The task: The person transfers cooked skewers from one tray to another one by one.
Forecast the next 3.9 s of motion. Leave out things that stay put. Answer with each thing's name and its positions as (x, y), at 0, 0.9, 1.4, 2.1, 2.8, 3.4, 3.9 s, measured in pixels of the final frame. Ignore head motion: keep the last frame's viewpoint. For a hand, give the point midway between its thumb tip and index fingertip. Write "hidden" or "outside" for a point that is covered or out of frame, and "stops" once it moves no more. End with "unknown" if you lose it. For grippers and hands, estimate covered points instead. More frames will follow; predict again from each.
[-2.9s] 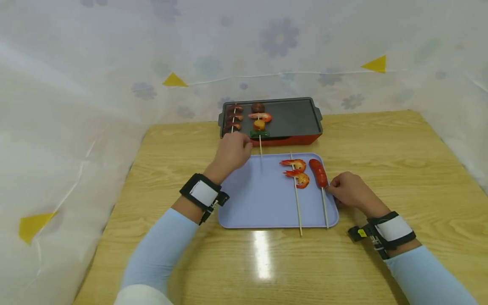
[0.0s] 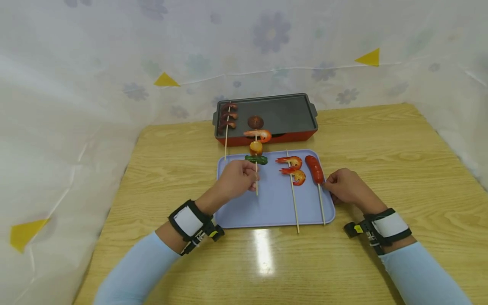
mixed skewer with mushroom, shrimp, yellow ball and green pepper: (256, 147) (259, 172) (260, 182) stops
left hand: (261, 173) (265, 199) (265, 209) (265, 208) (266, 209) (231, 156) (229, 144)

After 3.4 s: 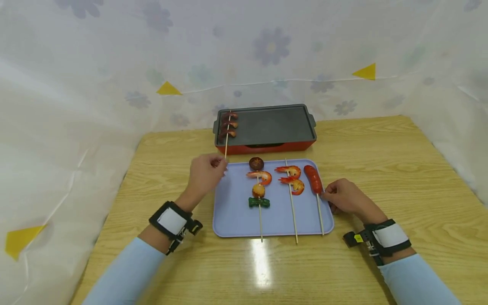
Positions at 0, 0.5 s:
left hand: (230, 163) (229, 151)

